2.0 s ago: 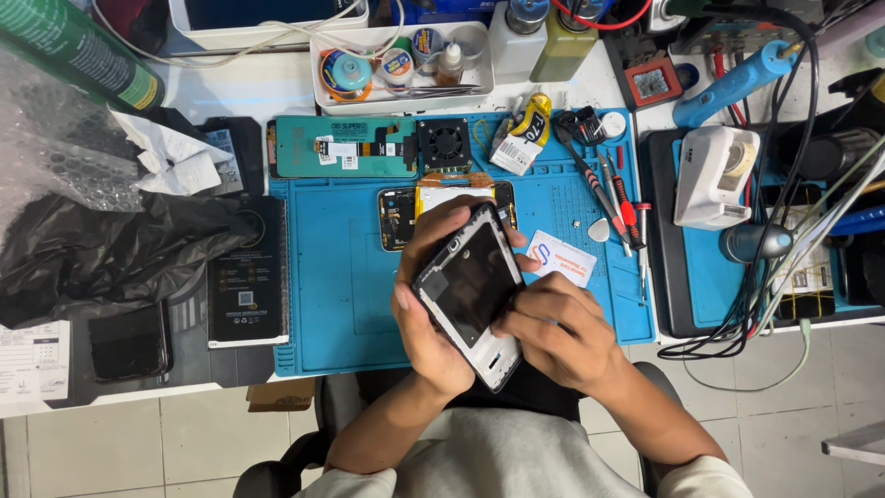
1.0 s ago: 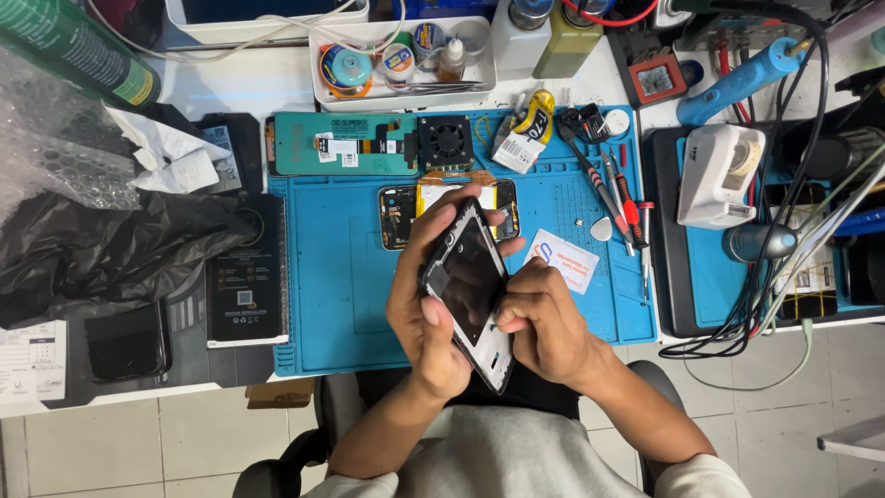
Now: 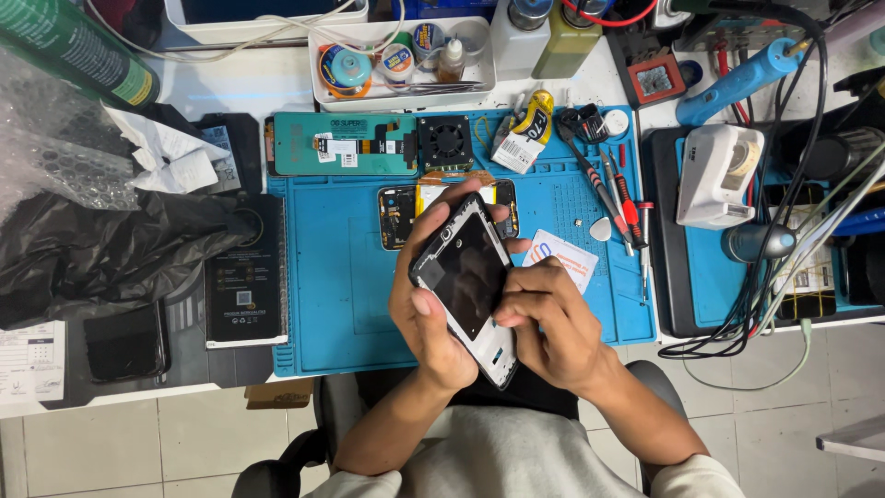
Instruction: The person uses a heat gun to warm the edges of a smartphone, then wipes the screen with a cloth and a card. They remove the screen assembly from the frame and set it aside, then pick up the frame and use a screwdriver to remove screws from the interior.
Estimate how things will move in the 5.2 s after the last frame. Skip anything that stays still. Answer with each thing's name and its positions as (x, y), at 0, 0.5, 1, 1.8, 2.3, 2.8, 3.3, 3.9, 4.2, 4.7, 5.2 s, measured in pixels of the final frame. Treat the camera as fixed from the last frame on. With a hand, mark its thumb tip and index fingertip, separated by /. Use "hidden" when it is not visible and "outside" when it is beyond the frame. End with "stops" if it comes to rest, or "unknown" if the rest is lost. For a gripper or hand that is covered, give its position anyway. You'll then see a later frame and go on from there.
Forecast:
black and silver phone frame: (469, 286) (456, 285) (454, 293) (449, 302) (443, 307) (438, 311) (438, 309) (435, 305) (434, 311) (439, 300) (443, 300)
left hand: (411, 300)/(444, 202) (380, 304)/(427, 206) (377, 337)/(420, 235) (363, 355)/(399, 242) (363, 370)/(386, 264) (359, 383)/(377, 277) (358, 378)/(370, 271) (357, 367)/(384, 267) (358, 374)/(384, 269) (358, 344)/(394, 245) (357, 343)/(397, 241)
right hand: (510, 299)/(508, 302) (505, 318)/(510, 308) (510, 330)/(499, 316) (510, 323)/(507, 318) (509, 340)/(495, 330) (507, 331)/(496, 326) (497, 334)/(494, 331) (495, 338)/(487, 332) (496, 342)/(488, 336) (500, 337)/(488, 331) (495, 328)/(505, 318)

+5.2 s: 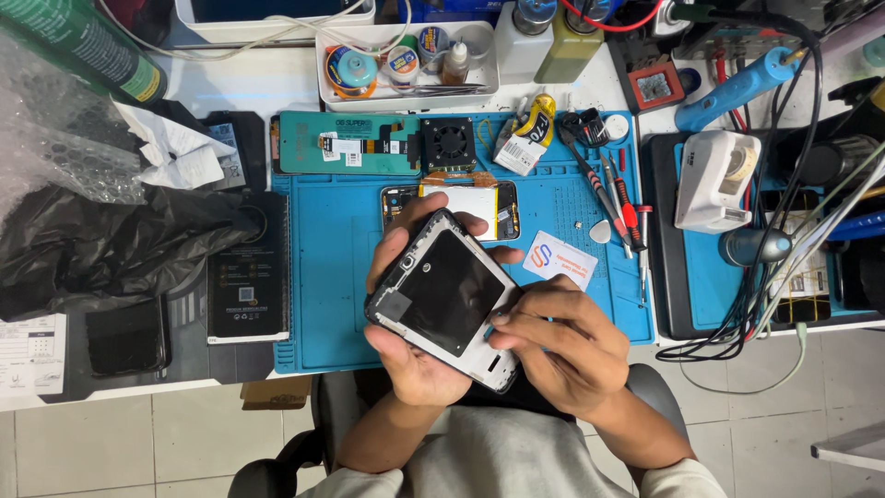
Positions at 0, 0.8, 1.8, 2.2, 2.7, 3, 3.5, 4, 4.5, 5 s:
black and silver phone frame: (445, 297) (439, 289) (454, 288) (463, 311) (433, 322) (434, 298) (474, 309) (445, 323) (423, 337) (336, 303)
left hand: (361, 338)/(401, 239) (344, 325)/(378, 231) (370, 324)/(411, 231) (399, 397)/(408, 294) (352, 419)/(337, 325) (327, 347)/(343, 263) (450, 328)/(427, 264) (409, 360)/(376, 272) (395, 381)/(352, 275) (249, 286)/(288, 224)
right hand: (496, 327)/(505, 317) (560, 311)/(552, 306) (518, 319)/(522, 303) (515, 324)/(513, 305) (509, 336)/(515, 327) (561, 311)/(571, 316) (605, 335)/(612, 323) (582, 294)/(608, 304) (597, 250)/(617, 245) (556, 196)/(559, 193)

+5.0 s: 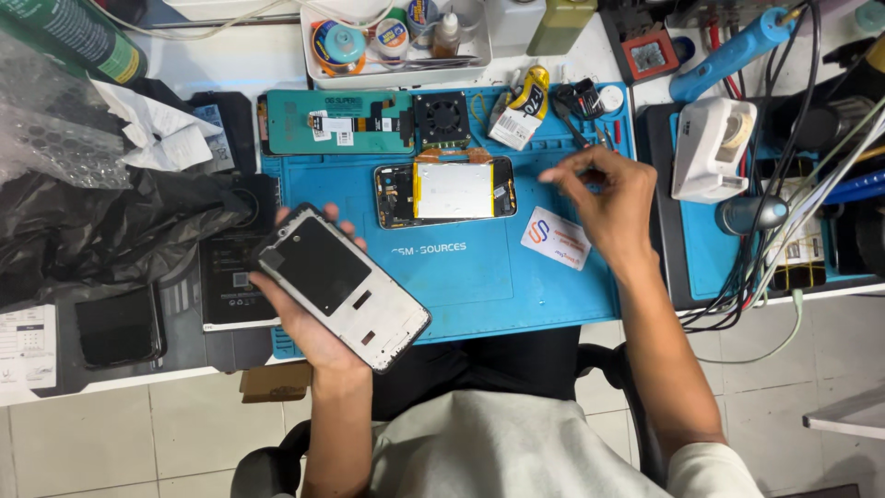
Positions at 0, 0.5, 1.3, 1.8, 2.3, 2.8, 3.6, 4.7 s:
black and silver phone frame: (340, 286) (469, 258) (526, 259) (446, 178) (321, 246) (330, 294) (343, 304) (323, 321)
blue rotary tool with metal tip: (733, 54) (733, 54) (728, 47) (608, 247) (512, 381) (519, 369) stops
left hand: (251, 272)/(288, 209) (394, 218)/(449, 166) (458, 206)/(542, 166) (359, 201)/(453, 99) (247, 334)/(247, 150) (278, 390)/(246, 214) (301, 398)/(227, 245) (294, 416)/(216, 276)
right hand: (555, 171)/(559, 168) (602, 127)/(603, 119) (763, 22)/outside (638, 203)/(610, 190) (522, 391)/(511, 323) (517, 381)/(514, 318) stops

